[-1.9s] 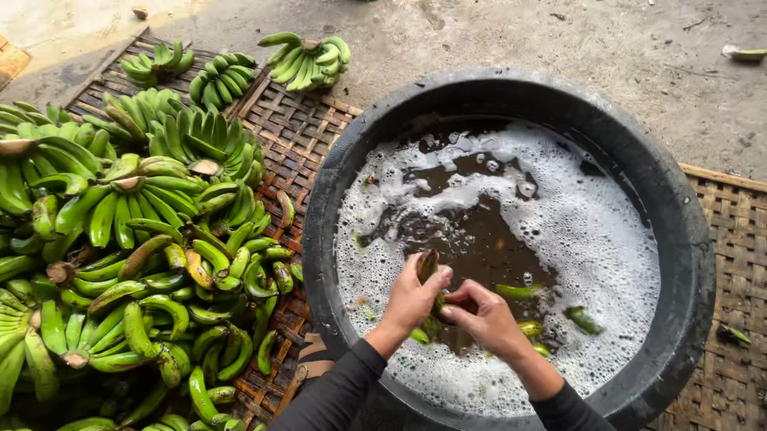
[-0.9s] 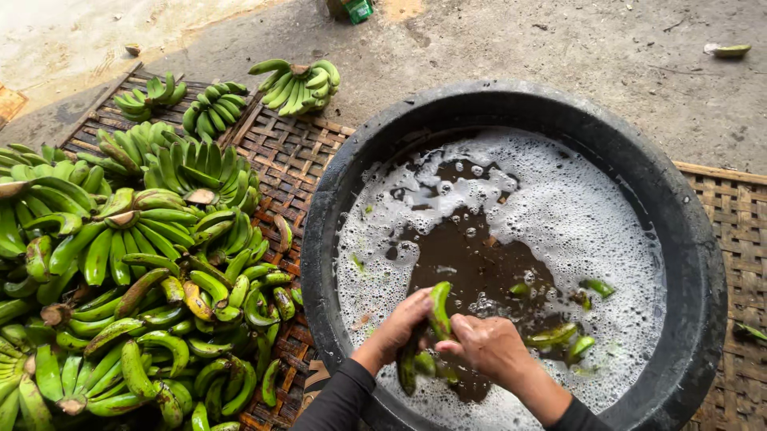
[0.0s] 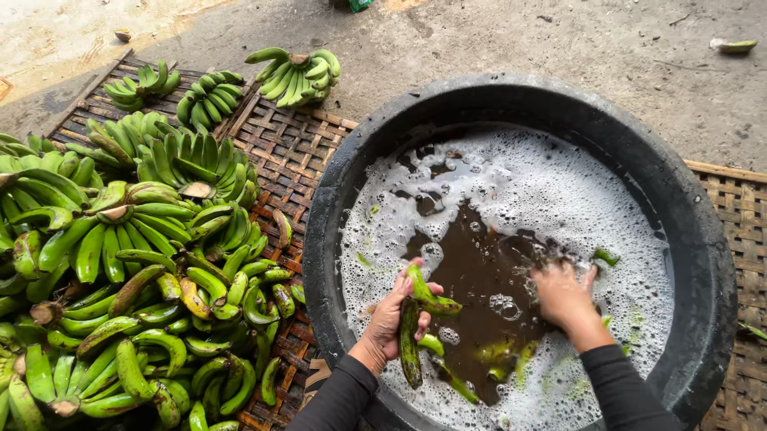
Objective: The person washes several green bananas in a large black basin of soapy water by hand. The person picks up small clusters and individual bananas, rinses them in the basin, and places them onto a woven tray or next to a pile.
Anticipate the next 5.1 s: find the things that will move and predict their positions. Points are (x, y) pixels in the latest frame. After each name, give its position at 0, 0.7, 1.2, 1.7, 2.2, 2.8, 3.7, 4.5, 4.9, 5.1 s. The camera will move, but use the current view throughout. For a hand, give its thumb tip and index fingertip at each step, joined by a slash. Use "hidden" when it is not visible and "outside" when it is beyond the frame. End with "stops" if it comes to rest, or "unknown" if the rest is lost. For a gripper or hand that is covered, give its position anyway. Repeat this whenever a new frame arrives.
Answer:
bunch of green bananas: (416, 317) (433, 314) (422, 310) (398, 295) (397, 293) (400, 294) (397, 305) (401, 303) stops
left hand: (406, 278)/(416, 260) (454, 332)/(436, 312) (432, 304)/(431, 294) (400, 284)/(395, 281) (398, 278)/(395, 277) (398, 280)/(403, 273) (391, 287)/(414, 274) (395, 286)/(421, 280) stops
right hand: (545, 293)/(534, 273) (433, 280)/(442, 281) (440, 261)/(444, 257) (452, 350)/(456, 351) (504, 258)/(515, 242) (492, 328)/(479, 306) (410, 325)/(393, 300) (486, 304)/(478, 271) (524, 307)/(503, 286) (553, 257)/(534, 240)

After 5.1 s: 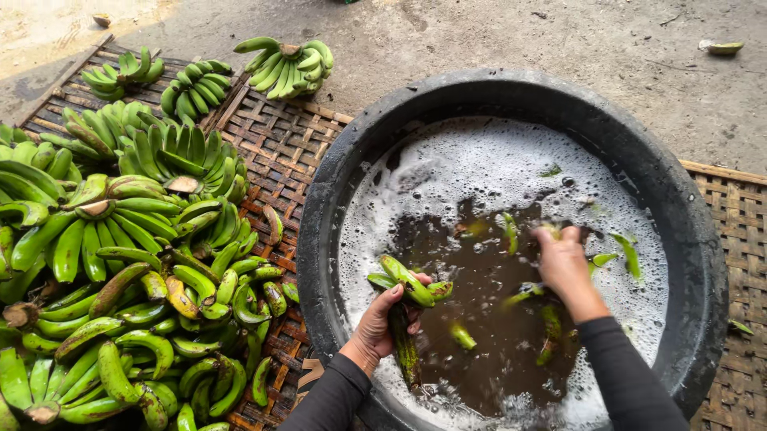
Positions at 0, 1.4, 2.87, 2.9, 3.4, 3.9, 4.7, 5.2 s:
bunch of green bananas: (406, 302) (407, 299) (412, 302) (411, 302) (412, 300) (408, 301) (408, 291) (379, 311)
left hand: (399, 285)/(424, 279) (405, 288)/(428, 282) (408, 290)/(431, 283) (408, 290)/(432, 283) (408, 289)/(434, 282) (405, 289)/(432, 282) (406, 296)/(434, 283) (383, 333)/(402, 292)
right hand: (551, 254)/(532, 237) (471, 303)/(464, 292) (548, 307)/(542, 294) (547, 314)/(540, 300) (542, 294)/(547, 243) (569, 240)/(587, 198) (420, 300)/(418, 259) (414, 316)/(398, 272)

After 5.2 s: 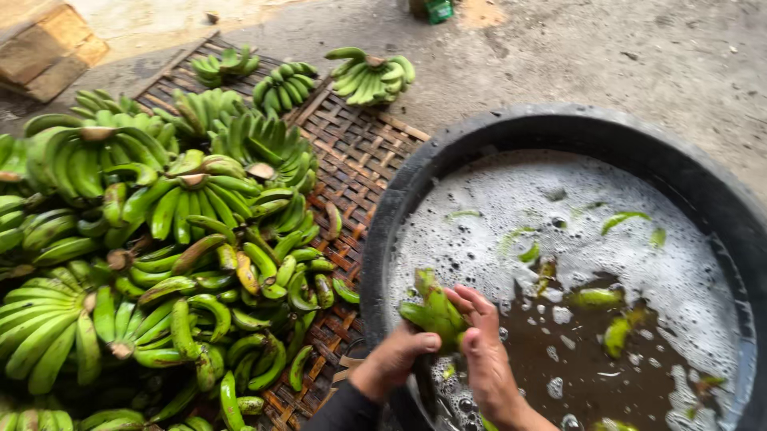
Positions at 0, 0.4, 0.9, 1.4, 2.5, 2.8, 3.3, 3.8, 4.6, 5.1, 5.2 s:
bunch of green bananas: (435, 316) (8, 241) (89, 237) (173, 216) stops
bunch of green bananas with dark marks: hidden hidden hidden hidden (466, 320) (489, 339) (502, 330) (482, 319) (500, 338) (495, 326) (491, 327)
left hand: (432, 339)/(450, 304) (132, 221)/(81, 237) (142, 262)/(108, 278) (140, 298)/(118, 318) (465, 292)/(473, 306) (489, 304)/(512, 319) (477, 304)/(502, 294) (471, 303)/(500, 297) (481, 316)/(528, 324) (477, 305)/(526, 313) (472, 303)/(518, 305)
right hand: (474, 327)/(456, 283) (280, 242)/(284, 193) (552, 361)/(564, 337) (558, 325)/(554, 285) (553, 334)/(559, 298) (559, 367)/(554, 338) (524, 297)/(529, 266) (523, 390)/(523, 356) (648, 311)/(671, 295) (562, 357)/(550, 307) (557, 347)/(552, 305)

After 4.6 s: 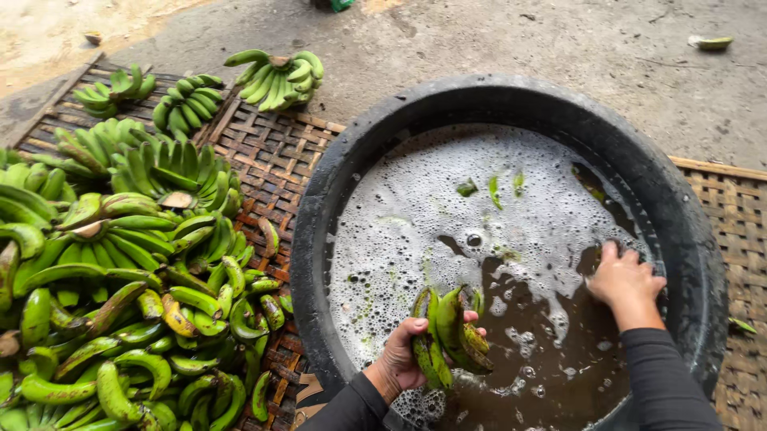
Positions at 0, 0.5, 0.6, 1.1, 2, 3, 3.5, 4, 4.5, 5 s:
bunch of green bananas with dark marks: (446, 335) (437, 325) (434, 327) (436, 320) (434, 325) hidden hidden hidden hidden hidden
small bunch of green bananas: hidden hidden hidden hidden hidden hidden hidden (416, 296) (369, 291) (417, 287)
left hand: (422, 318)/(472, 313) (414, 309)/(467, 304) (409, 308)/(458, 298) (413, 304)/(455, 295) (380, 309)/(449, 305) (44, 293)/(51, 271) (410, 338)/(407, 310) (419, 302)/(407, 272) (394, 286)/(386, 285) (424, 310)/(423, 281)
right hand: (591, 269)/(609, 249) (520, 332)/(502, 284) (510, 326)/(501, 283) (507, 308)/(508, 279) (442, 332)/(443, 297) (504, 370)/(506, 348) (516, 363)/(507, 351) (422, 255)/(411, 246) (498, 312)/(495, 312) (423, 276)/(429, 258)

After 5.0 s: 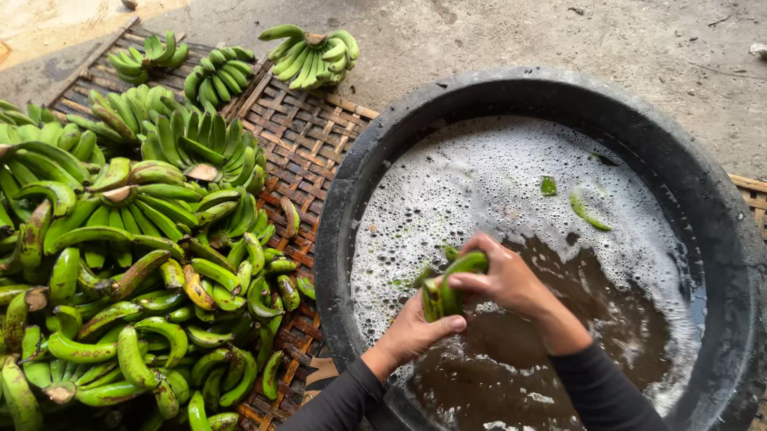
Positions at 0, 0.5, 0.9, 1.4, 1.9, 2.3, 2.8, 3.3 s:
small bunch of green bananas: (446, 287) (396, 268) (439, 291) (436, 283) (419, 274) (423, 273) (436, 299) (411, 267)
left hand: (454, 312)/(453, 282) (414, 280)/(415, 276) (445, 317)/(454, 292) (443, 312)/(433, 292) (433, 298)/(420, 281) (434, 299)/(424, 280) (423, 311)/(441, 295) (400, 279)/(408, 264)
right hand: (454, 276)/(460, 259) (464, 292)/(463, 290) (476, 304)/(474, 313) (452, 230)/(439, 206) (505, 329)/(499, 321) (511, 372)/(508, 366) (478, 285)/(474, 278) (444, 384)/(433, 349)

